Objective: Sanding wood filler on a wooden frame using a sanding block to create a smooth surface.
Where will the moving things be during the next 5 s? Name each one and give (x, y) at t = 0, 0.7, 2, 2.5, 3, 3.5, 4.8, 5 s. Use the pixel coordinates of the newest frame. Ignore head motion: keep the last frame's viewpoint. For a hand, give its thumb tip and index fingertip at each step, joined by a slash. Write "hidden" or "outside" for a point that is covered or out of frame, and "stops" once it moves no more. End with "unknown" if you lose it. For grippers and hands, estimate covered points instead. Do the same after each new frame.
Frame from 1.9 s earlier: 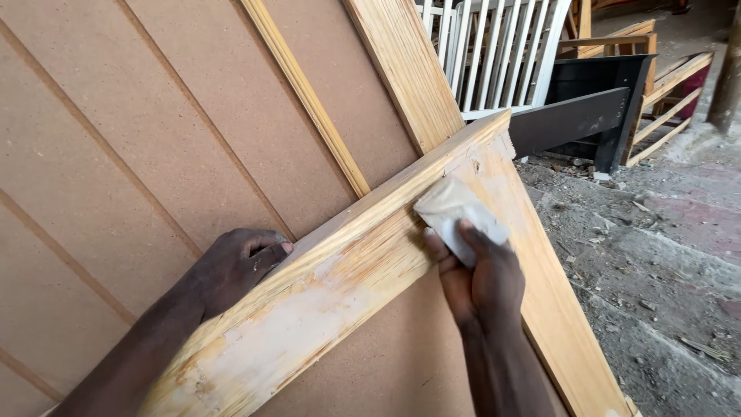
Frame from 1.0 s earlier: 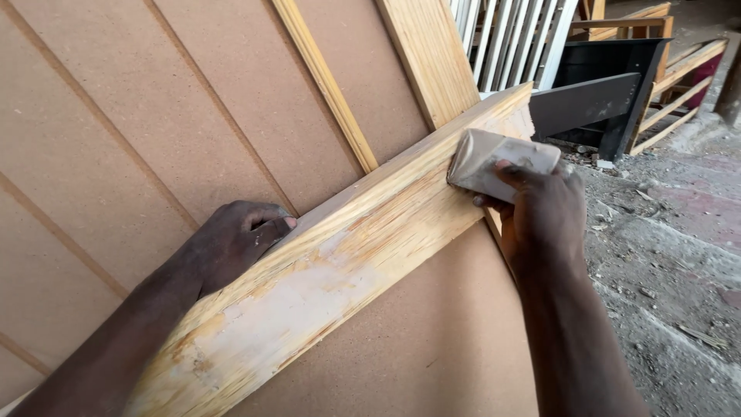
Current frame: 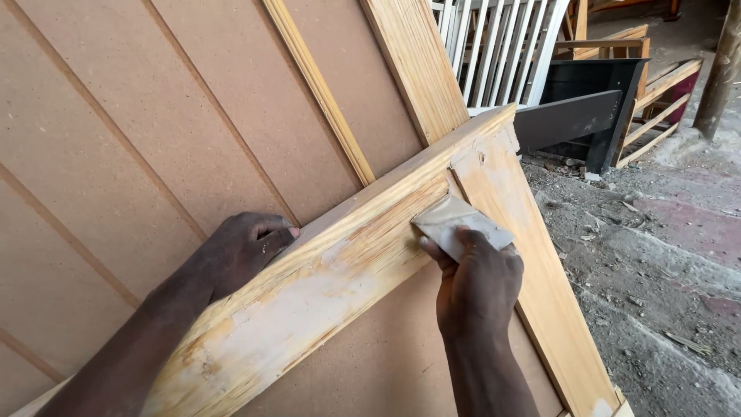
folded sandpaper sanding block: (460, 227) (472, 216) (470, 208) (507, 166) (523, 156) (560, 100) (511, 110) (506, 151)
left hand: (299, 228)/(287, 253) (292, 227)/(287, 252) (295, 226)/(294, 251) (299, 225)/(296, 251) (305, 231)/(300, 247) (314, 212)/(290, 240) (308, 198)/(292, 227) (310, 200)/(285, 225)
right hand: (458, 226)/(466, 220) (475, 217)/(482, 219) (474, 206)/(482, 207) (522, 160)/(524, 147) (541, 151)/(522, 130) (570, 102)/(554, 92) (515, 133)/(506, 115) (528, 167)/(508, 151)

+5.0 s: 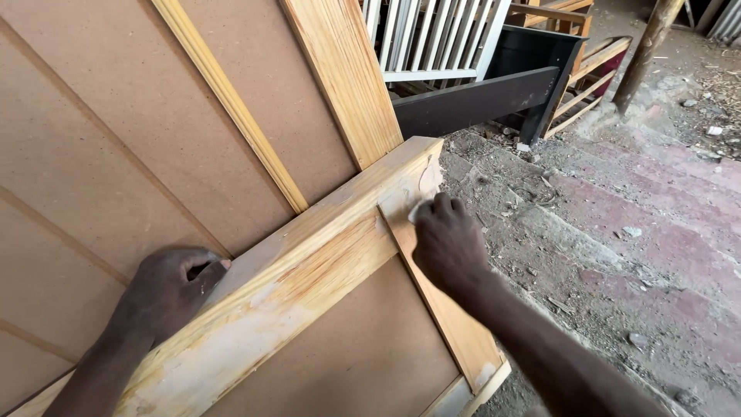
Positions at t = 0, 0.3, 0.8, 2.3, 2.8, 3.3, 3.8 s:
folded sandpaper sanding block: (420, 211) (459, 180) (387, 220) (432, 174) (466, 176) (383, 216) (467, 181)
left hand: (227, 262)/(201, 292) (223, 265)/(196, 294) (215, 262)/(219, 284) (223, 264)/(203, 295) (225, 267)/(222, 279) (223, 261)/(206, 291) (224, 266)/(226, 277)
right hand: (436, 232)/(422, 209) (466, 198)/(454, 167) (396, 228)/(384, 201) (436, 198)/(433, 169) (469, 188)/(462, 159) (388, 235)/(383, 193) (464, 199)/(454, 174)

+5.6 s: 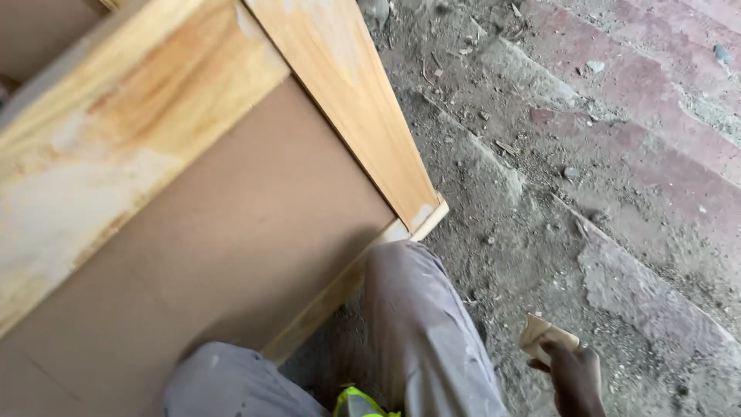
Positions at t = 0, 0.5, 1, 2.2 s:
folded sandpaper sanding block: (548, 341) (505, 282) (458, 293) outside
right hand: (541, 346)/(535, 340) (502, 287)/(487, 288) (455, 299)/(450, 297) outside

